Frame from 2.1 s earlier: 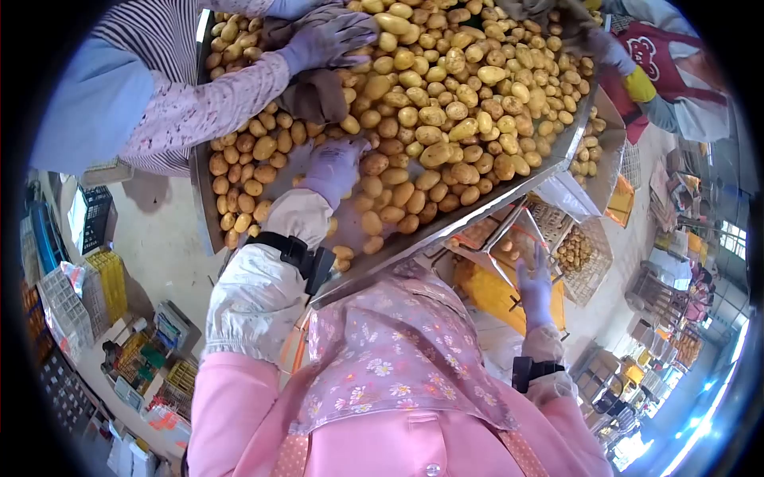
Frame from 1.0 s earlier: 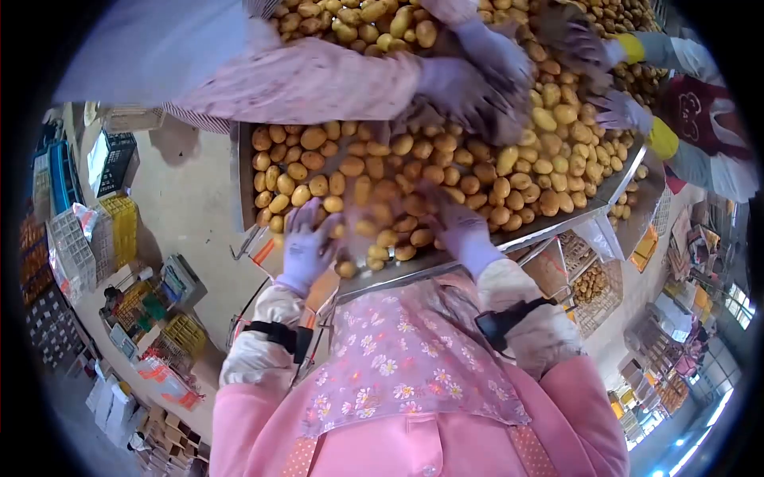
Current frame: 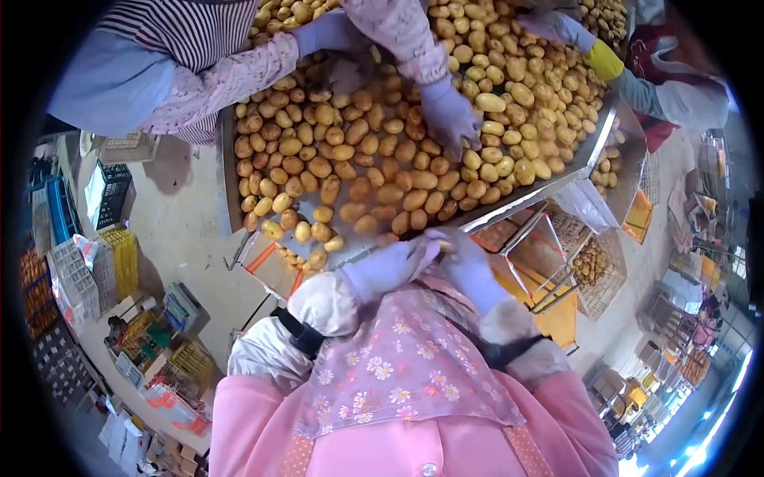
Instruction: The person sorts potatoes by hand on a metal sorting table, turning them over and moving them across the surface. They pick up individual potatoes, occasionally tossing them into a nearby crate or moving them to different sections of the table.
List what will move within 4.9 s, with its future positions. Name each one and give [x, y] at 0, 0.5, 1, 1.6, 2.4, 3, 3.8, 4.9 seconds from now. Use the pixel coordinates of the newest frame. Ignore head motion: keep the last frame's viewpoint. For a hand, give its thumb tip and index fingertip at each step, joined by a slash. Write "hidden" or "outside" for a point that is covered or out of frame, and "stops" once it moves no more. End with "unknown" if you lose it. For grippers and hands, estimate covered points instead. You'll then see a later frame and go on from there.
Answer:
left hand: [424, 253]/[426, 242] [360, 249]/[356, 217] [263, 197]/[259, 178] [330, 209]/[322, 177] [317, 224]/[317, 196] [276, 200]/[274, 180] [384, 190]/[389, 163] [344, 170]/[343, 156]
right hand: [440, 256]/[441, 232] [454, 195]/[448, 166] [362, 179]/[351, 161] [395, 211]/[391, 173] [454, 194]/[452, 162] [391, 161]/[386, 146] [514, 225]/[525, 206] [388, 199]/[375, 185]

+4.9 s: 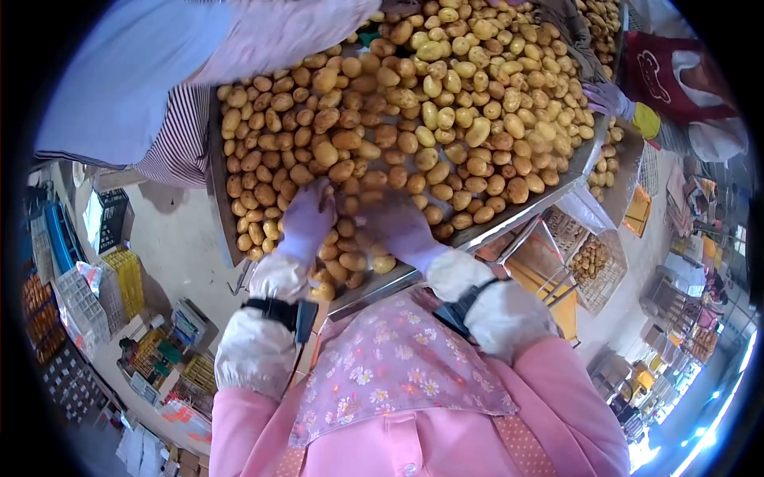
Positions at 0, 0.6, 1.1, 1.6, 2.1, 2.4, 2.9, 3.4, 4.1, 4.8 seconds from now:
left hand: [335, 202]/[333, 187] [370, 239]/[369, 210] [267, 231]/[257, 208] [351, 267]/[350, 236] [281, 230]/[276, 210] [299, 176]/[303, 154] [317, 233]/[320, 212] [350, 254]/[345, 233] [391, 263]/[395, 228] [368, 189]/[376, 169]
right hand: [381, 225]/[368, 212] [514, 230]/[525, 202] [367, 167]/[361, 123] [431, 211]/[431, 179] [425, 143]/[425, 119] [405, 173]/[394, 147] [386, 202]/[381, 191] [453, 236]/[445, 236] [483, 254]/[475, 247] [440, 201]/[436, 186]

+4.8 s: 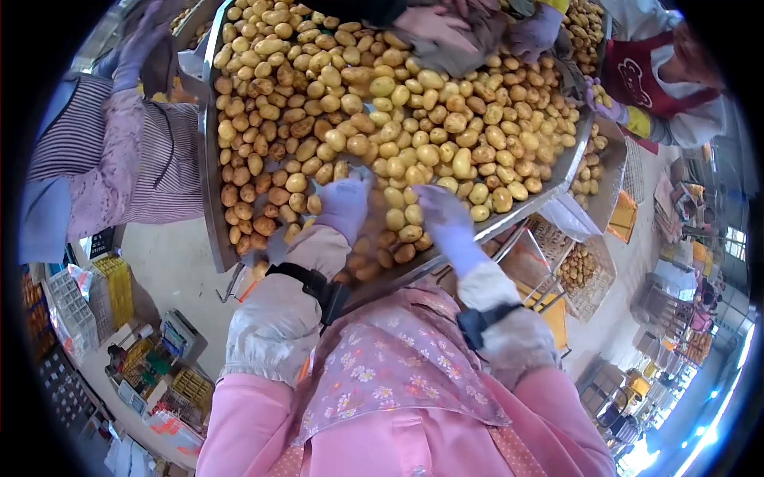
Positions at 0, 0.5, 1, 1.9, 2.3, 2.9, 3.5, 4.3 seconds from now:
left hand: [356, 198]/[364, 178] [343, 239]/[334, 215] [306, 197]/[305, 178] [356, 234]/[357, 220] [341, 260]/[347, 239] [337, 247]/[331, 226] [311, 265]/[311, 243] [313, 268]/[307, 244]
right hand: [425, 208]/[421, 193] [380, 204]/[379, 190] [537, 276]/[538, 266] [433, 234]/[425, 216] [367, 245]/[355, 231] [480, 241]/[458, 252] [370, 239]/[362, 209] [432, 226]/[424, 205]

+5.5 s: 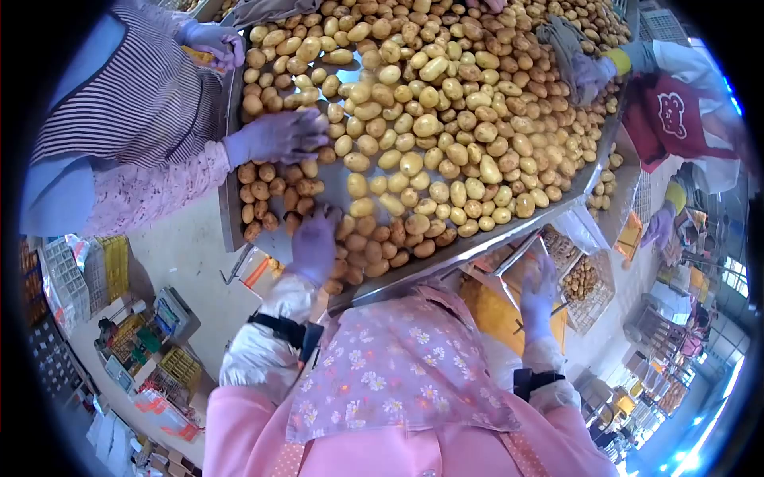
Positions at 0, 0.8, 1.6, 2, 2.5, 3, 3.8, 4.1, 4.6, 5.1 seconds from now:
left hand: [329, 230]/[336, 211] [335, 238]/[330, 211] [311, 207]/[305, 183] [398, 235]/[394, 216] [440, 251]/[451, 254] [350, 254]/[360, 232] [289, 186]/[285, 173] [389, 230]/[386, 201] [362, 241]/[366, 216] [310, 237]/[303, 208]
right hand: [522, 271]/[530, 255] [471, 214]/[482, 190] [404, 237]/[393, 208] [447, 249]/[446, 224] [492, 275]/[499, 251] [488, 208]/[496, 187] [372, 230]/[355, 210] [430, 218]/[422, 206] [495, 225]/[513, 203] [380, 171]/[393, 122]

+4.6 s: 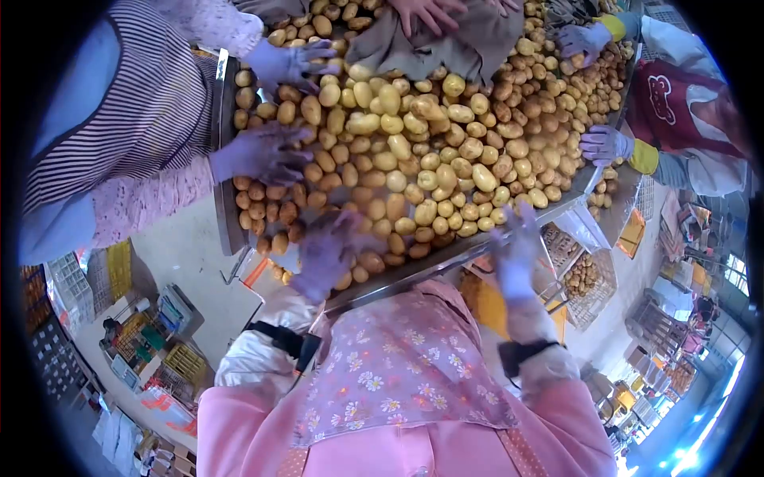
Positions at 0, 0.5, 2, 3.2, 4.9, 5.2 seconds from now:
left hand: [355, 246]/[359, 220] [303, 242]/[295, 214] [367, 252]/[372, 233] [314, 239]/[317, 232] [385, 264]/[388, 249] [320, 281]/[326, 256]
right hand: [490, 228]/[510, 206] [372, 174]/[385, 123] [399, 216]/[390, 197] [381, 192]/[391, 182] [435, 203]/[448, 175] [403, 235]/[397, 217]

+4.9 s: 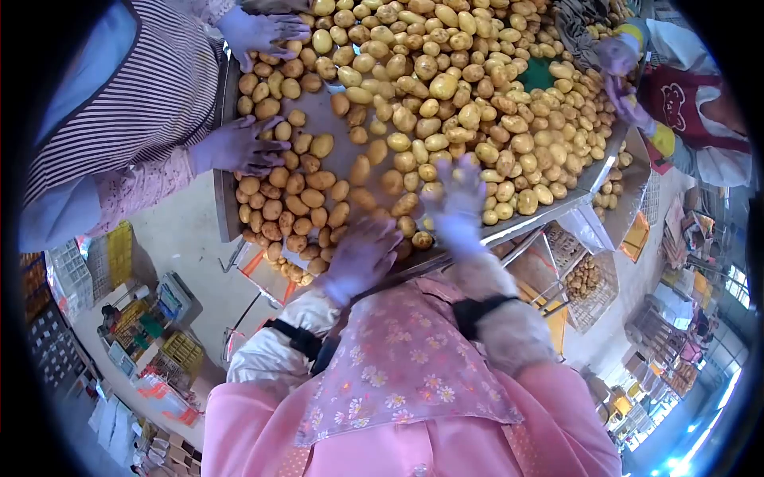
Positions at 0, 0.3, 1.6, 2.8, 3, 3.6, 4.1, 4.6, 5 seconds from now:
left hand: [385, 254]/[388, 239] [319, 270]/[326, 244] [285, 266]/[282, 241] [290, 193]/[287, 169] [294, 194]/[291, 174] [327, 227]/[327, 201] [328, 229]/[326, 203] [345, 172]/[350, 144] [335, 248]/[347, 218]
right hand: [439, 194]/[453, 166] [404, 226]/[399, 207] [405, 185]/[411, 149] [353, 165]/[340, 155] [389, 198]/[375, 182] [505, 266]/[511, 251] [391, 231]/[388, 219] [497, 208]/[509, 186] [415, 167]/[412, 145]

